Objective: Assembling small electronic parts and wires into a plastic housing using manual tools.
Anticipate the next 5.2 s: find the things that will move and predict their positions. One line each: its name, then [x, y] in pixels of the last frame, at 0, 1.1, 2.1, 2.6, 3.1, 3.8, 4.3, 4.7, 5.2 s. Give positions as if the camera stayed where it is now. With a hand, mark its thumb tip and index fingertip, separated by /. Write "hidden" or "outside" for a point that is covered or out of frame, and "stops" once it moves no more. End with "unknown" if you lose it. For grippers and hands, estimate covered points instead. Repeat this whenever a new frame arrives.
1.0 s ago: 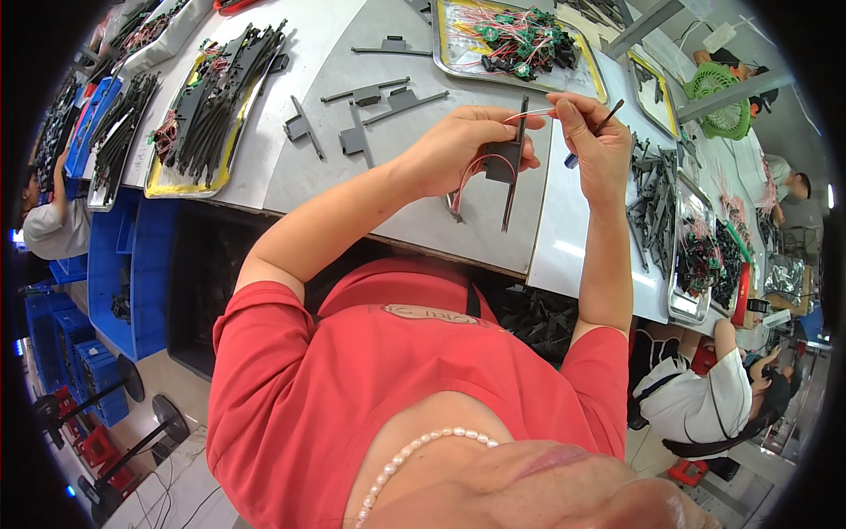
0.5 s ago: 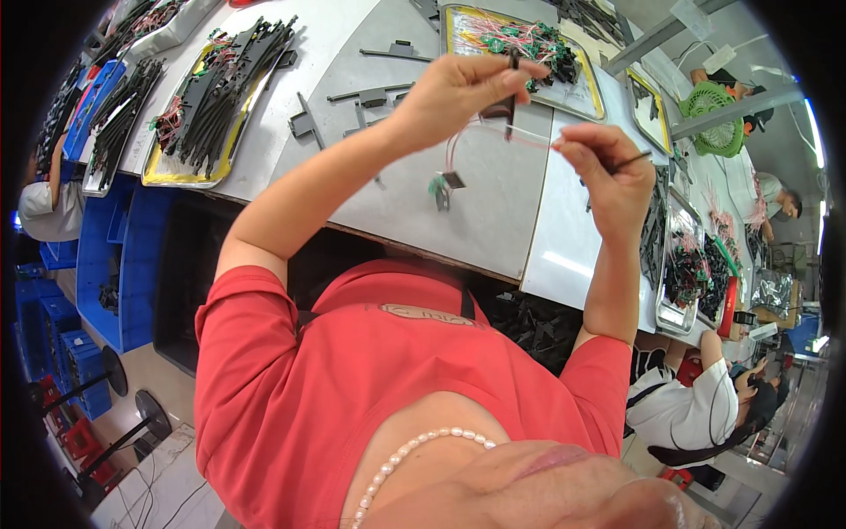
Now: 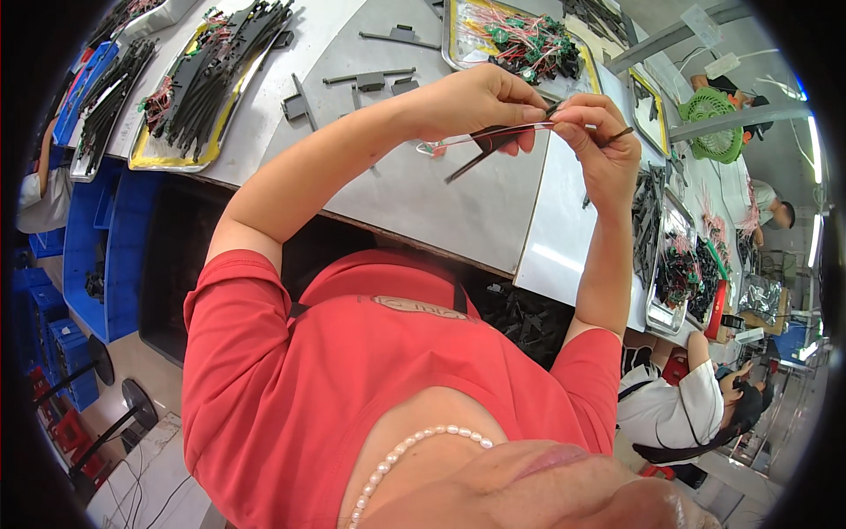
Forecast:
black plastic housing with long thin bar: [494, 140] [473, 171] [471, 172] [497, 147] [494, 146] [492, 130] [505, 131] [497, 157] [499, 126]
red and white wire harness with green speaker: [434, 147] [421, 178] [420, 180] [419, 146] [420, 143] [418, 141] [416, 139] [425, 141] [415, 135]
blue-handled screwdriver: [611, 140] [557, 162] [562, 167] [558, 160] [551, 158] [550, 163] [550, 157] [550, 153] [545, 166]
left hand: [544, 115]/[545, 126] [520, 155]/[520, 174] [519, 159]/[519, 175] [518, 152]/[516, 160] [511, 147]/[506, 154] [510, 130]/[504, 143] [504, 133]/[500, 136] [517, 158]/[518, 143] [514, 139]/[517, 140]
right hand: [553, 125]/[556, 117] [524, 160]/[524, 153] [531, 161]/[524, 149] [530, 144]/[522, 144] [526, 137]/[521, 145] [530, 142]/[522, 116] [525, 149]/[515, 126] [538, 131]/[528, 134] [535, 134]/[524, 132]

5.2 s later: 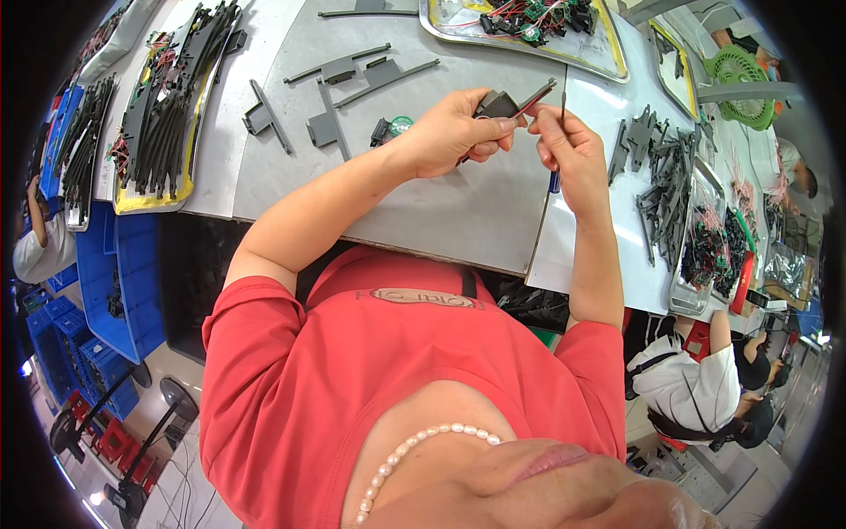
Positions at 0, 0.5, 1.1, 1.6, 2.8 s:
black plastic housing with long thin bar: [498, 107] [500, 112] [496, 103] [488, 93] [487, 62]
red and white wire harness with green speaker: [398, 130] [394, 130] [393, 127] [386, 120] [476, 118]
blue-handled screwdriver: [558, 152] [557, 143] [548, 144] [540, 170] [538, 138]
left hand: [518, 125]/[522, 123] [514, 129]/[507, 130] [513, 114]/[513, 109] [503, 107]/[508, 101] [493, 66]/[511, 65]
right hand: [544, 114]/[531, 109] [530, 121]/[525, 121] [537, 114]/[525, 101] [533, 129]/[511, 109] [522, 120]/[509, 115]

